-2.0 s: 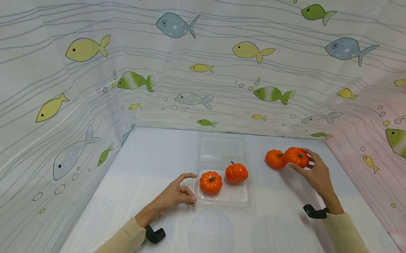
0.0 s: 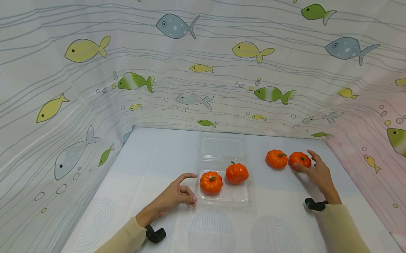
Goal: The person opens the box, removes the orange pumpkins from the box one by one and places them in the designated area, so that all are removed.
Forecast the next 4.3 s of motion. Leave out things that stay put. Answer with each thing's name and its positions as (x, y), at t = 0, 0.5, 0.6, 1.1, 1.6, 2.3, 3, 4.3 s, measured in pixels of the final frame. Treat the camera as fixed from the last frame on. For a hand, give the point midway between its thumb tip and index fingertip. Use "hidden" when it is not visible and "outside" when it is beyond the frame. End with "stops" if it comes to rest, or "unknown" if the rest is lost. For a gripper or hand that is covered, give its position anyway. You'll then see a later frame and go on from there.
small orange pumpkin: (237, 174) (237, 174) (237, 174) (237, 174) (237, 174) (237, 174) (236, 179) (233, 183)
right hand: (300, 157) (300, 151) (299, 151) (282, 153) (261, 159) (243, 167) (233, 178) (226, 186)

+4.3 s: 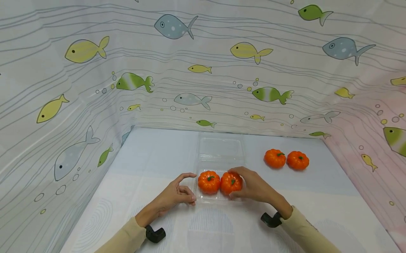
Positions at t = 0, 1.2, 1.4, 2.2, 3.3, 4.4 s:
small orange pumpkin: (232, 183) (239, 174) (241, 174) (250, 173) (269, 173) (279, 177)
right hand: (225, 186) (235, 175) (236, 175) (245, 173) (266, 173) (276, 175)

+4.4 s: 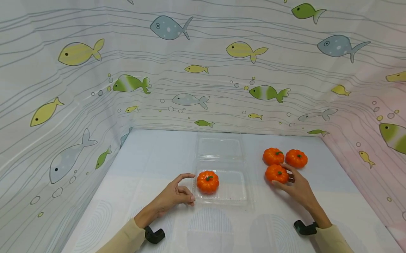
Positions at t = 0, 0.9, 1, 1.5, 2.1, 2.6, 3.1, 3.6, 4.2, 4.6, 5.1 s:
right hand: (275, 174) (278, 173) (278, 173) (280, 165) (265, 164) (244, 165) (227, 169) (212, 178) (204, 183) stops

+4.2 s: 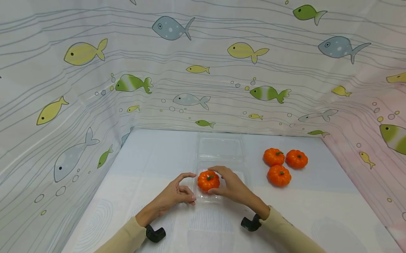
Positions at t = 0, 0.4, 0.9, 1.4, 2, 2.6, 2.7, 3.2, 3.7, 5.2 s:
small orange pumpkin: (209, 181) (209, 182) (208, 182) (209, 182) (213, 178) (223, 173) (225, 172) (235, 169) (250, 167) (292, 168)
right hand: (204, 182) (203, 183) (202, 183) (202, 182) (206, 179) (216, 174) (219, 173) (230, 170) (245, 167) (290, 166)

